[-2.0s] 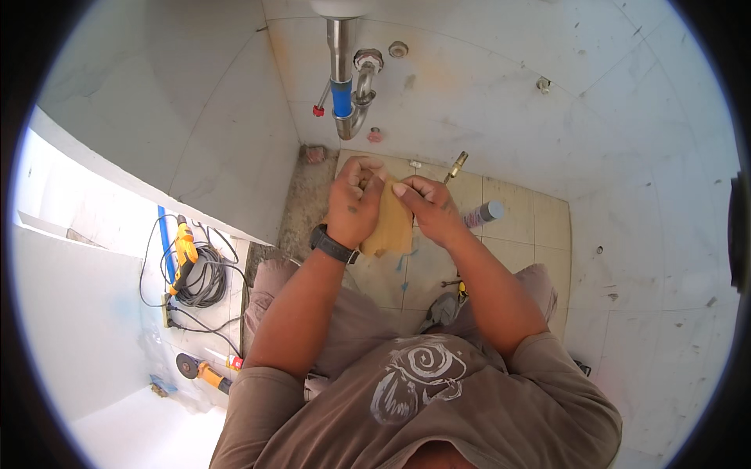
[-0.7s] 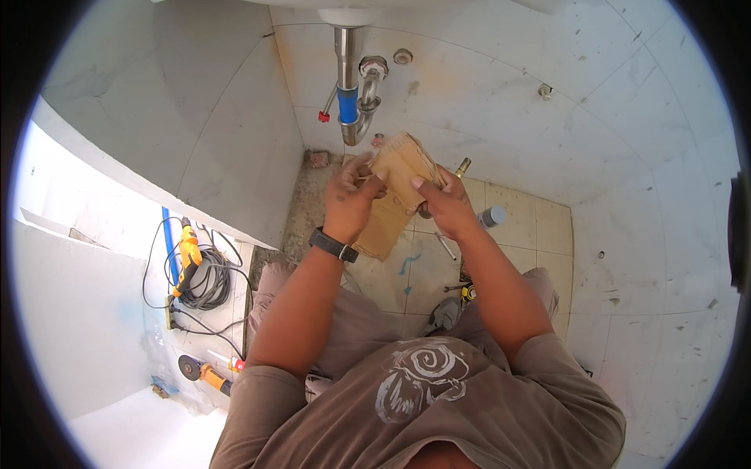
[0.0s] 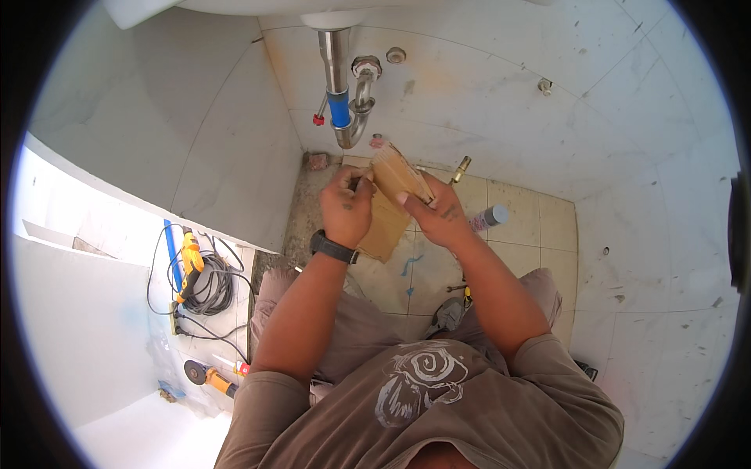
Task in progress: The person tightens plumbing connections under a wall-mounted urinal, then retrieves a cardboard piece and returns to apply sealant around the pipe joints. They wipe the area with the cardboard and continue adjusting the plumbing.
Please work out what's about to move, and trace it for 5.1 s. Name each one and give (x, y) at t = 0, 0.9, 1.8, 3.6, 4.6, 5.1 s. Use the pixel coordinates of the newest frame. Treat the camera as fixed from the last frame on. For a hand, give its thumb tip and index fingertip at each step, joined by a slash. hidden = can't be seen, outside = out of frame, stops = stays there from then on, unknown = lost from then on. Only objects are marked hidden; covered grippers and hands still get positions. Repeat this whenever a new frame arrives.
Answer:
small brown cardboard piece: (398, 176) (399, 71) (342, 64) (362, 169) (419, 161) (412, 169)
left hand: (369, 175)/(368, 176) (406, 162)/(406, 159) (342, 84)/(327, 77) (360, 179)/(353, 158) (391, 153)/(389, 153) (388, 163)/(386, 158)
right hand: (402, 195)/(398, 179) (406, 82)/(410, 76) (349, 65)/(348, 61) (362, 205)/(377, 157) (426, 164)/(406, 161) (408, 170)/(408, 166)

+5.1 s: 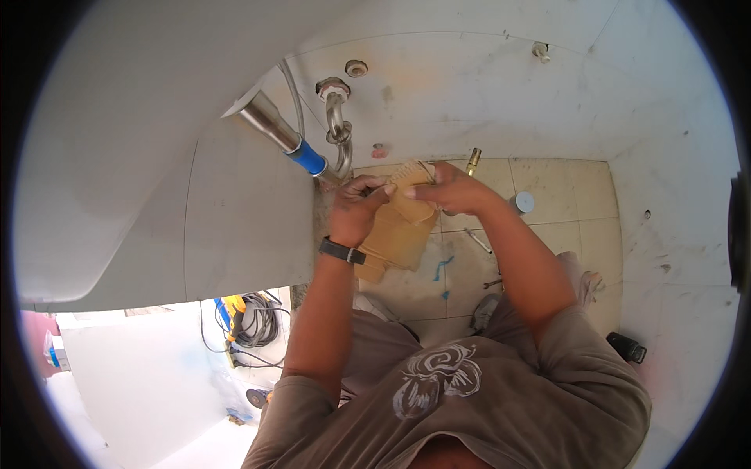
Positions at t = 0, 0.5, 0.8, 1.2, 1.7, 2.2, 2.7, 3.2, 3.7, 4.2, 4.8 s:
small brown cardboard piece: (412, 185) (361, 113) (359, 113) hidden hidden hidden (359, 85) (352, 83) (348, 79) hidden hidden
left hand: (384, 187)/(382, 181) (395, 190)/(382, 175) (400, 191)/(389, 176) (405, 193)/(393, 178) (411, 195)/(401, 177) (412, 192)/(403, 176) stops
right hand: (406, 190)/(410, 180) (374, 119)/(370, 118) (365, 114)/(359, 106) (361, 114)/(355, 107) (372, 106)/(368, 97) (374, 91)/(372, 83) (372, 75)/(371, 70) (366, 71)/(366, 72) (352, 64)/(349, 61) (344, 65)/(348, 62) (334, 64)/(337, 58)

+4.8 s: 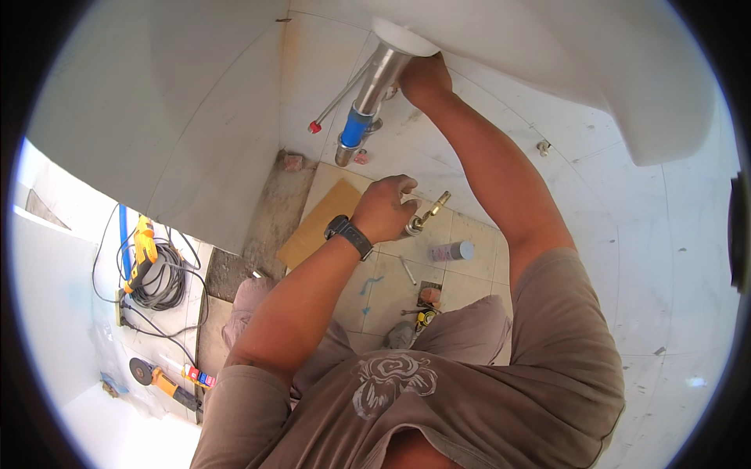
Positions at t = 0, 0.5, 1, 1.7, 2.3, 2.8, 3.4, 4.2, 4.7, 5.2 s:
small brown cardboard piece: hidden (387, 78) (394, 79) (402, 102) (399, 118) (419, 119) (396, 186) (440, 137) (399, 71) (364, 75)
left hand: (416, 204)/(411, 185) (415, 206)/(409, 187) (414, 208)/(409, 188) (413, 209)/(409, 190) (415, 210)/(412, 189) (411, 205)/(405, 185) (397, 189)/(398, 194) (418, 197)/(409, 188) (333, 135)/(333, 134) (356, 114)/(346, 98)
right hand: (403, 64)/(403, 62) (399, 72)/(397, 69) (405, 85)/(409, 79) (407, 106)/(416, 111) (403, 121)/(406, 121) (423, 128)/(429, 123) (400, 210)/(412, 186) (448, 157)/(451, 152) (421, 82)/(427, 80) (375, 72)/(372, 58)

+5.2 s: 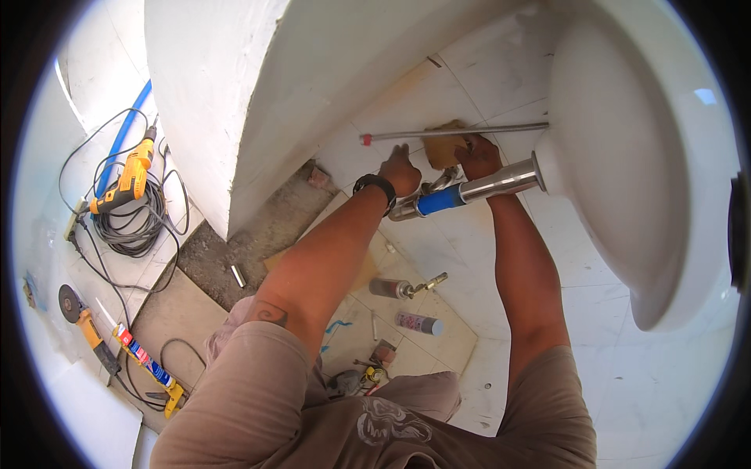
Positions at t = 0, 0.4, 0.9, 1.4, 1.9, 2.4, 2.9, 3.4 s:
small brown cardboard piece: (445, 144) (426, 149) (426, 156) (422, 150) (421, 151) (424, 150) (430, 144) (440, 145)
left hand: (413, 172)/(410, 151) (421, 161)/(405, 125) (423, 164)/(411, 137) (430, 168)/(395, 134) (438, 169)/(404, 147) (437, 167)/(405, 145) (439, 161)/(412, 136) (441, 159)/(421, 137)
right hand: (457, 148)/(458, 134) (438, 149)/(430, 140) (434, 157)/(431, 154) (430, 153)/(429, 154) (426, 152)/(431, 156) (430, 151)/(435, 154) (440, 148)/(440, 146) (448, 147)/(445, 138)

